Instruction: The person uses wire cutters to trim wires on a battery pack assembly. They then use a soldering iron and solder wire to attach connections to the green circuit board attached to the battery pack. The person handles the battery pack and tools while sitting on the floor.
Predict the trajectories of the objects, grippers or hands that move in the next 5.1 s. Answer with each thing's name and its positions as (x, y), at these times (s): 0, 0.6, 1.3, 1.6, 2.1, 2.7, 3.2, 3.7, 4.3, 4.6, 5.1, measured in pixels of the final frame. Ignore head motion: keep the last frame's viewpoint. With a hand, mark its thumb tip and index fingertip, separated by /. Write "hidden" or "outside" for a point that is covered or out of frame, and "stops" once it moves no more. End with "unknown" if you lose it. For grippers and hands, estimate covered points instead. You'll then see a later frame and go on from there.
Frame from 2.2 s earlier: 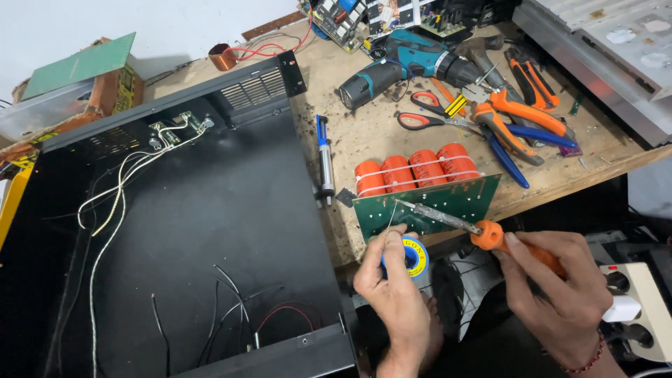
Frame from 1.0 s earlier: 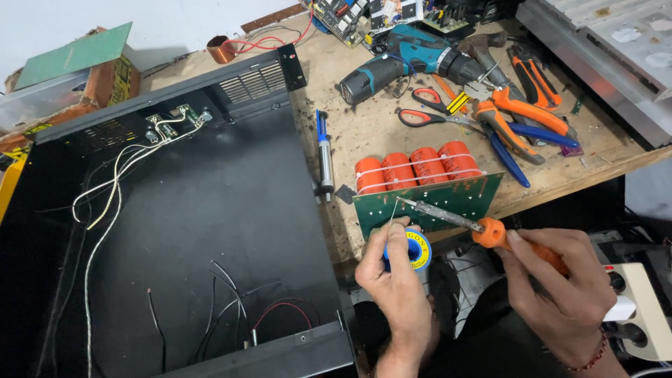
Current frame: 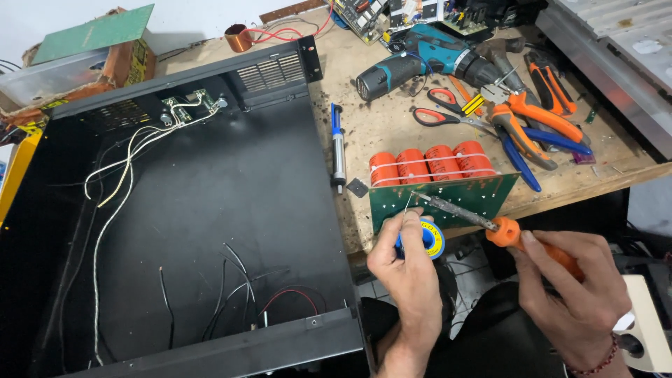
orange-handled soldering iron: (504, 232) (505, 233) (528, 245) (504, 268) (493, 275) (522, 272) (540, 265) (546, 257) (519, 232) (509, 235) (502, 230)
blue solder wire spool with yellow label: (423, 240) (423, 237) (466, 304) (467, 319) (449, 324) (449, 326) (449, 322) (449, 320) (409, 283) (407, 269) (403, 265)
left hand: (410, 220)/(426, 214) (409, 217)/(426, 213) (461, 282)/(470, 269) (474, 301)/(482, 286) (473, 308)/(472, 291) (474, 313)/(470, 313) (483, 325)/(475, 296) (475, 309)/(478, 302) (412, 271)/(415, 263) (403, 255)/(406, 246) (402, 251)/(407, 247)
right hand: (516, 241)/(523, 236) (518, 243)/(525, 237) (527, 268)/(525, 252) (478, 293)/(472, 278) (471, 292)/(466, 282) (482, 287)/(484, 271) (492, 276)/(500, 266) (494, 267)/(507, 262) (517, 262)/(531, 229) (521, 246)/(528, 221) (509, 240)/(519, 221)

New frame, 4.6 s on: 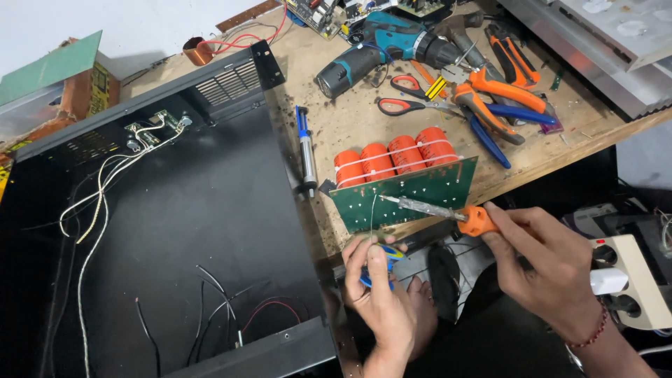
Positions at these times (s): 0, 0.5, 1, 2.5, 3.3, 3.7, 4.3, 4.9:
orange-handled soldering iron: (476, 220) (468, 217) (468, 216) (470, 216) (475, 218) (464, 221) (456, 219) (458, 218)
blue solder wire spool with yellow label: (381, 268) (377, 264) (376, 263) (379, 256) (381, 253) (372, 257) (369, 252) (370, 250)
left hand: (375, 254)/(378, 244) (374, 250)/(379, 245) (374, 248)/(380, 243) (375, 235)/(382, 232) (373, 232)/(381, 229) (365, 237)/(372, 231) (365, 231)/(372, 226) (367, 226)/(373, 222)
right hand: (489, 230)/(491, 205) (476, 226)/(482, 206) (476, 226)/(485, 208) (477, 225)/(486, 210) (484, 228)/(493, 213) (474, 230)/(484, 216) (466, 229)/(474, 214) (468, 226)/(476, 213)

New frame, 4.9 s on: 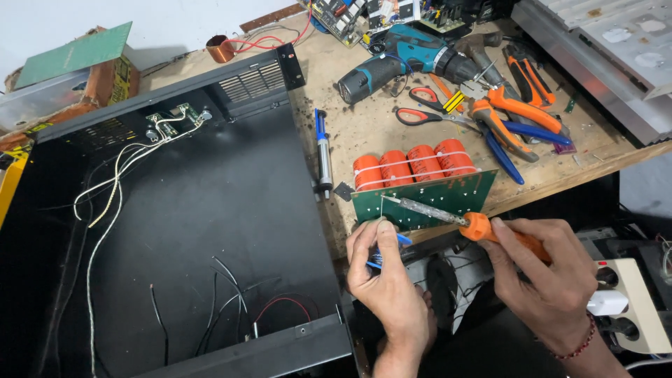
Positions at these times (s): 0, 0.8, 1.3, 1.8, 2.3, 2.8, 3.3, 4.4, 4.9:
orange-handled soldering iron: (476, 227) (478, 227) (478, 228) (494, 232) (470, 247) (487, 247) (524, 235) (499, 220) (489, 219)
blue solder wire spool with yellow label: (386, 252) (385, 252) (384, 251) (390, 257) (432, 300) (421, 293) (446, 345) (410, 281) (406, 280)
left hand: (384, 229)/(391, 225) (383, 229)/(387, 224) (384, 226)/(388, 222) (391, 234)/(396, 227) (447, 279)/(447, 273) (449, 291)/(434, 265) (449, 357)/(455, 326) (392, 261)/(390, 246) (391, 257)/(389, 243)
right hand: (484, 235)/(494, 223) (484, 235)/(494, 222) (484, 235)/(495, 221) (500, 242)/(513, 224) (451, 278)/(444, 265) (461, 271)/(460, 267) (492, 265)/(494, 271) (512, 228)/(512, 204) (499, 223)/(502, 208)

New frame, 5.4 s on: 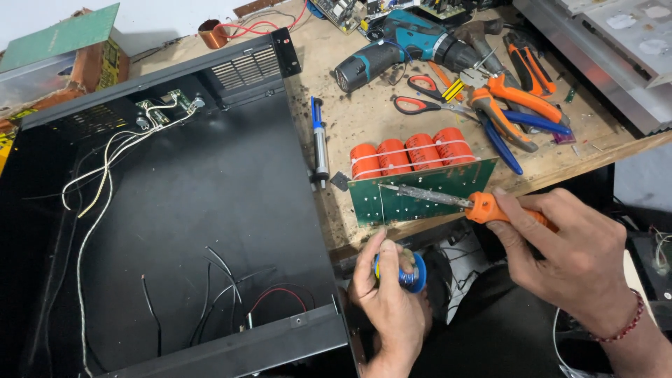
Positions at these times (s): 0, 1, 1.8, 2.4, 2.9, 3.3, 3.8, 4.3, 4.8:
blue solder wire spool with yellow label: (403, 271) (405, 273) (406, 270) (405, 270) (403, 268) (401, 265) (401, 263) (399, 258) (399, 256)
left hand: (387, 247)/(385, 233) (387, 246)/(385, 228) (388, 244)/(386, 224) (387, 247)/(385, 228) (387, 244)/(385, 229) (386, 241)/(386, 226) (386, 238)/(385, 222) (386, 234)/(385, 218) (384, 230)/(384, 215)
right hand: (492, 211)/(496, 197) (492, 212)/(502, 202) (493, 213)/(499, 196) (501, 212)/(512, 198) (493, 220)/(497, 202) stops

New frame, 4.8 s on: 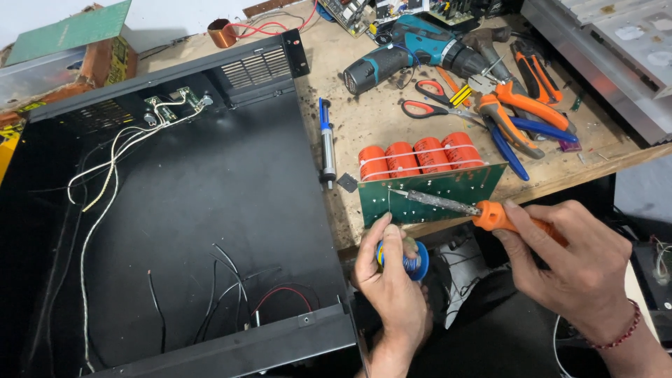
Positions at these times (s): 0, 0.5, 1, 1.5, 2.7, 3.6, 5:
orange-handled soldering iron: (489, 215) (490, 215) (491, 216) (492, 217) outside outside outside
blue solder wire spool with yellow label: (405, 258) (406, 257) (405, 255) (407, 253) (403, 349) (425, 367) (497, 135)
left hand: (392, 232)/(391, 217) (391, 228)/(394, 217) (391, 226)/(393, 216) (392, 225)/(394, 215) (421, 333)/(420, 330) (440, 348)/(447, 337) outside/(388, 327)
right hand: (498, 221)/(504, 206) (499, 220)/(505, 206) (498, 220)/(506, 207) (503, 221)/(511, 209) outside outside (502, 155)/(516, 141)

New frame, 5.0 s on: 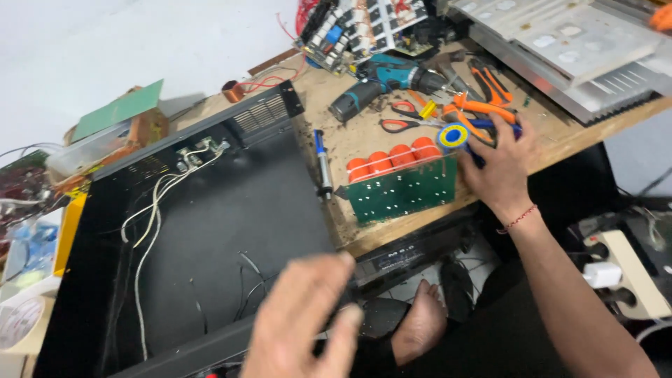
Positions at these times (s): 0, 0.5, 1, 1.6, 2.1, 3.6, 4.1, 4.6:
left hand: (355, 308)/(352, 265) (449, 206)/(448, 218) (427, 293)/(431, 291) (441, 307)/(438, 299) (443, 309)/(443, 300) (335, 230)/(335, 222) (330, 229)/(330, 206) (331, 211)/(339, 199)
right hand: (460, 153)/(468, 141) (507, 287)/(503, 276) outside outside outside unknown

